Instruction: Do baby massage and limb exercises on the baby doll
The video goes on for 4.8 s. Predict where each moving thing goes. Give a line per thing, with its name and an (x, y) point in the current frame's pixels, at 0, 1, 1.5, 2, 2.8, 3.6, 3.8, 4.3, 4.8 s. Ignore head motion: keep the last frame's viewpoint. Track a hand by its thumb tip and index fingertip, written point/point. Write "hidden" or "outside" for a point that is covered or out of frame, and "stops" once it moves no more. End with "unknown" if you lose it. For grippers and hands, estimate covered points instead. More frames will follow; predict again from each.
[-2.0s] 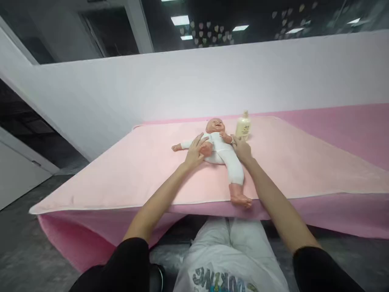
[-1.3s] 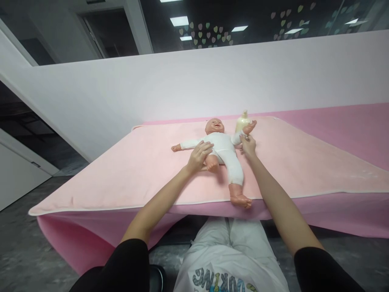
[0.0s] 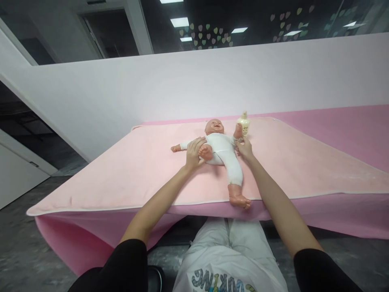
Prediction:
left hand: (210, 155)/(207, 141) (216, 173)/(219, 161) (212, 158)/(211, 143) (215, 166)/(216, 150) (213, 163)/(211, 150) (209, 152)/(206, 139) (210, 155)/(207, 142) (214, 163)/(212, 148) (224, 182)/(225, 169)

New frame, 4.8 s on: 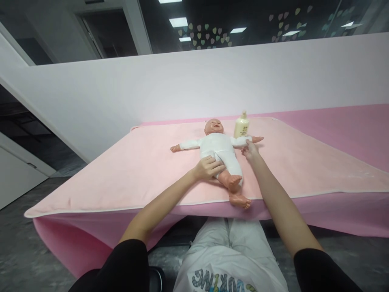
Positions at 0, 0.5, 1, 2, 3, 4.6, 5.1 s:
left hand: (224, 182)/(224, 169) (208, 153)/(206, 140) (212, 157)/(210, 142) (223, 182)/(226, 167) (214, 168)/(214, 153) (188, 145)/(194, 145) (181, 140)/(182, 141)
right hand: (246, 140)/(245, 139) (234, 141)/(234, 133) (233, 144)/(230, 136) (247, 140)/(245, 138) (239, 140)/(241, 138) (219, 180)/(224, 180) (236, 185)/(237, 174)

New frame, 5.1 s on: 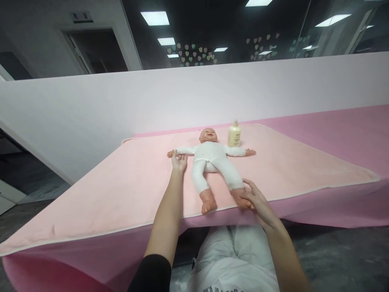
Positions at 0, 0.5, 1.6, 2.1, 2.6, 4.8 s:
left hand: (177, 151)/(179, 151) (192, 153)/(190, 146) (197, 151)/(193, 145) (181, 148)/(184, 151) (200, 154)/(197, 145) (186, 147)/(186, 148)
right hand: (237, 191)/(237, 180) (247, 179)/(252, 169) (226, 180)/(228, 171) (242, 197)/(244, 188) (215, 152)/(215, 151) (235, 184)/(237, 176)

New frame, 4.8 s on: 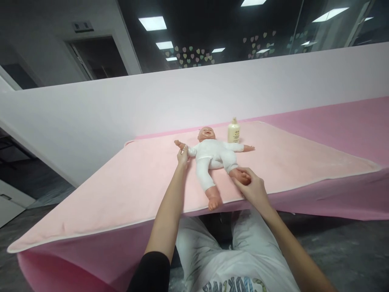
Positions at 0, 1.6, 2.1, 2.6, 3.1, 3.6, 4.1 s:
right hand: (235, 177)/(236, 169) (227, 178)/(226, 171) (233, 187)/(234, 179) (226, 160)/(229, 157) (223, 154)/(224, 154) (231, 174)/(232, 172) (232, 177)/(235, 169)

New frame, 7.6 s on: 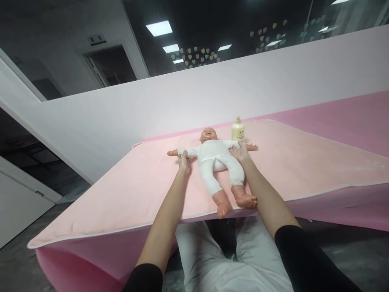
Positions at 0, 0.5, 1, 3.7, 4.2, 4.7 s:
left hand: (185, 151)/(183, 149) (191, 152)/(182, 143) (198, 154)/(197, 145) (199, 154)/(197, 145) (186, 154)/(182, 151) (196, 152)/(194, 143)
right hand: (238, 141)/(230, 144) (241, 143)/(240, 142) (226, 149)/(220, 142) unknown

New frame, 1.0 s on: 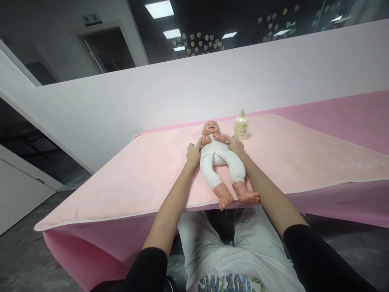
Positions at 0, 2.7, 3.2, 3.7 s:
left hand: (201, 147)/(201, 138) (202, 147)/(200, 138) (189, 147)/(184, 143) (199, 145)/(197, 136)

